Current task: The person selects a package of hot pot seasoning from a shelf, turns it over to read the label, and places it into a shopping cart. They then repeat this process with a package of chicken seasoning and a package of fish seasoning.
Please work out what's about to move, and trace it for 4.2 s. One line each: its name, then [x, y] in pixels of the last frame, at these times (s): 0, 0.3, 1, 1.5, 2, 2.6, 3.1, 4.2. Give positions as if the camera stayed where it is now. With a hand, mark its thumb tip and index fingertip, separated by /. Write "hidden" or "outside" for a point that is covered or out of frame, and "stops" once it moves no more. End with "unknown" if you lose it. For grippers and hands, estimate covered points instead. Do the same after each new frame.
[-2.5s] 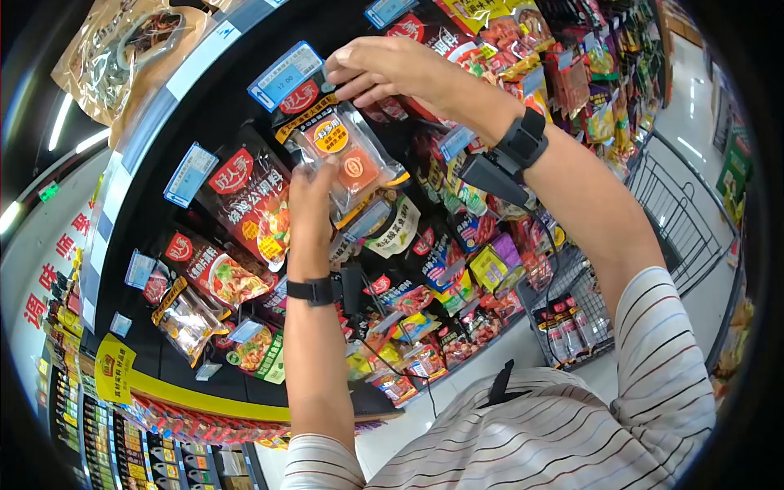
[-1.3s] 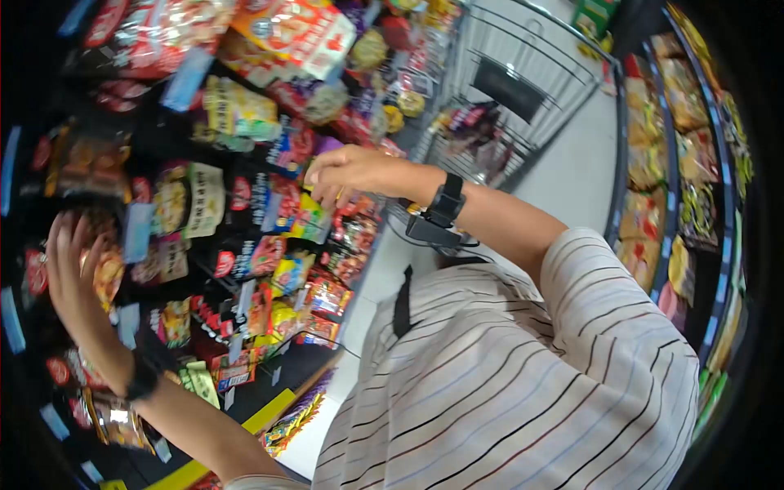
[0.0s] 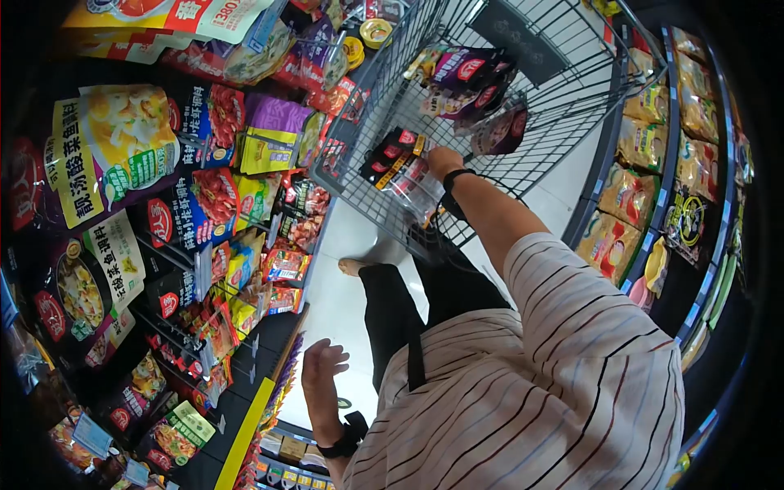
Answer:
clear and black hot pot seasoning packet: [414, 157] [428, 134] [481, 362] outside hidden hidden hidden hidden
left hand: [324, 348]/[326, 341] [317, 336]/[321, 325] [358, 423]/[360, 361] outside/[233, 475] outside unknown
right hand: [428, 167]/[434, 161] [439, 149]/[448, 148] [580, 325]/[569, 316] outside unknown

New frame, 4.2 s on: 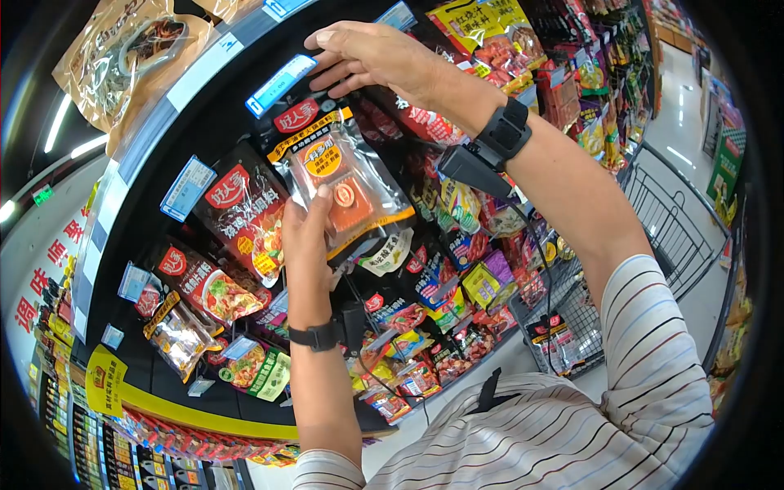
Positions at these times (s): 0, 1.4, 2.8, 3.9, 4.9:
clear and black hot pot seasoning packet: [333, 171] [322, 144] [326, 150] stops
clear and black hot pot seasoning packet: [555, 343] [555, 343] [555, 343] [555, 331] [591, 276]
left hand: [322, 186]/[325, 184] [296, 247]/[296, 232] [437, 365]/[440, 363] [488, 369]/[485, 374] [498, 351]/[499, 353]
right hand: [322, 37]/[310, 48] [338, 159]/[340, 163] [465, 199]/[444, 207] [557, 344]/[571, 335] [602, 294]/[601, 297]

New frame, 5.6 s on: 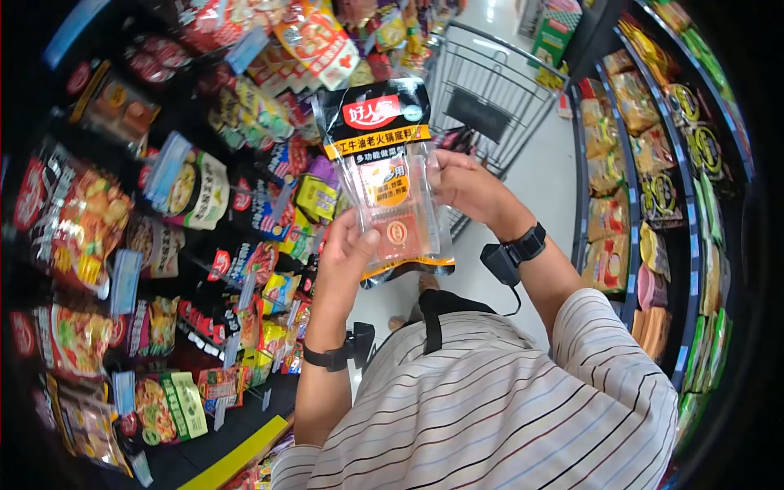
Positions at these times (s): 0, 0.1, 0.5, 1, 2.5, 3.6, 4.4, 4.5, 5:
clear and black hot pot seasoning packet: [386, 178] [356, 194] [253, 254] [236, 254] [195, 268] [109, 143] [121, 90] [122, 90] [128, 93]
left hand: [375, 231]/[367, 210] [355, 247]/[345, 223] [274, 307]/[254, 278] [263, 309]/[242, 280] [199, 312]/[190, 272] [88, 151]/[99, 132] [102, 85]/[108, 83] [105, 84]/[109, 82] [107, 87]/[117, 87]
right hand: [432, 176]/[409, 163] [405, 190]/[381, 180] [307, 235]/[281, 230] [288, 237]/[275, 239] [205, 272]/[181, 224] unknown

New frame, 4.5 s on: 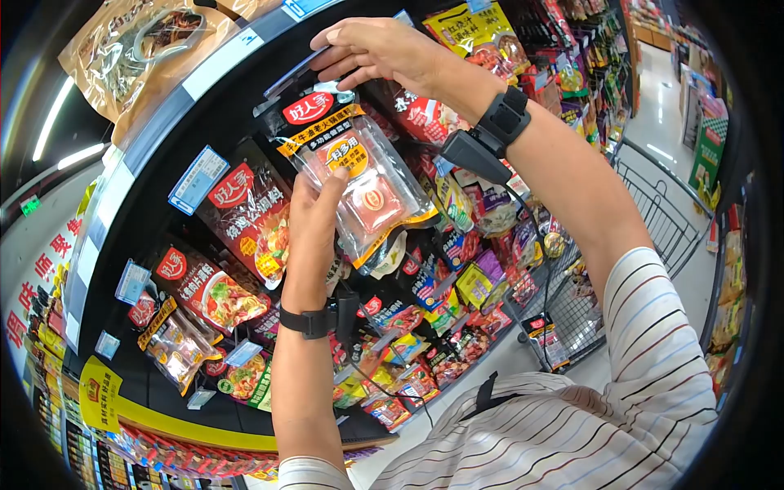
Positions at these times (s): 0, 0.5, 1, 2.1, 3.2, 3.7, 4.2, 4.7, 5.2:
clear and black hot pot seasoning packet: [349, 169] [348, 162] [336, 156] [328, 154] stops
clear and black hot pot seasoning packet: [548, 341] [548, 341] [548, 341] [548, 341] [544, 333] [544, 330] [562, 325] [566, 309] [544, 267]
blue hinged price tag: [295, 72] [302, 82] stops
left hand: [340, 170]/[339, 160] [335, 159]/[340, 156] [340, 153]/[341, 156] [476, 378]/[474, 378] [495, 372]/[492, 380] [497, 364]/[495, 374] [498, 362]/[497, 372] [501, 359]/[500, 369] [513, 306]/[512, 304]
right hand: [332, 34]/[316, 49] [341, 40]/[323, 55] [383, 81]/[362, 95] [559, 306]/[555, 307] [540, 353]/[556, 338] [547, 345]/[552, 339] [563, 337]/[570, 339] [565, 315]/[570, 318] [556, 276]/[545, 270]

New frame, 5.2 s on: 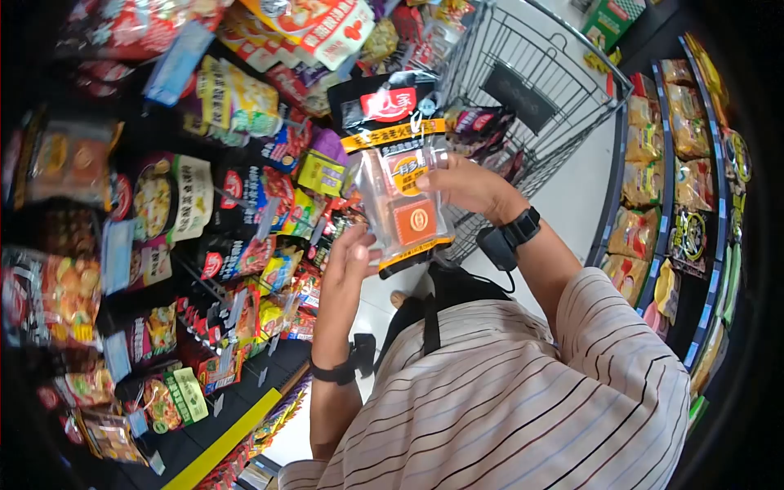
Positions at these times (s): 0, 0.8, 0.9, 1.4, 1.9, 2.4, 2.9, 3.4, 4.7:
clear and black hot pot seasoning packet: [396, 171] [206, 346] [197, 361] [108, 433] [74, 446] hidden hidden hidden [10, 248]
left hand: [360, 247]/[361, 230] [260, 372]/[242, 335] [255, 381]/[233, 345] [169, 438]/[148, 400] [118, 430]/[101, 385] [56, 358]/[56, 312] [41, 318]/[48, 276] [37, 284]/[45, 247] [42, 277]/[45, 252]
right hand: [418, 180]/[400, 168] [229, 269]/[222, 260] [213, 290]/[209, 279] unknown

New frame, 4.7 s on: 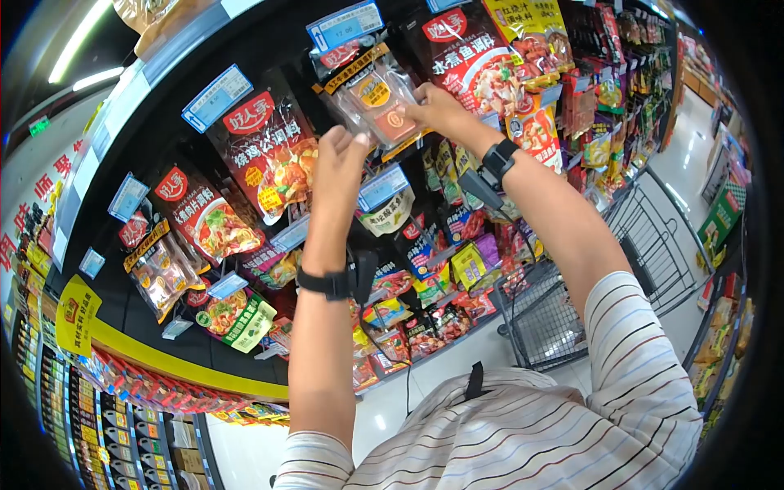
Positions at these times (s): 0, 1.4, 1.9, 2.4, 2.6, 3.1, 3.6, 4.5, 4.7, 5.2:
clear and black hot pot seasoning packet: [371, 100] [317, 114] [260, 129] stops
bunch of dark red chicken seasoning packets: [270, 153] [270, 153] [270, 153] [269, 156] [267, 157] [263, 163] [267, 169] [267, 215] [299, 260] [441, 332]
left hand: [361, 137]/[346, 131] [355, 336]/[358, 327] [346, 350]/[353, 342] [339, 359]/[348, 353] [341, 362]/[352, 356] [342, 368]/[352, 361] [349, 370]/[358, 364] [361, 362]/[371, 356] [354, 361]/[366, 354] [392, 358]/[391, 316]
right hand: [399, 109]/[411, 103] [377, 120]/[384, 100] [296, 141]/[312, 128] [286, 132]/[304, 121] [286, 129]/[297, 120] [284, 123]/[285, 112] [290, 121]/[291, 118] [284, 146]/[279, 148] [331, 204]/[323, 195] [475, 320]/[468, 308]

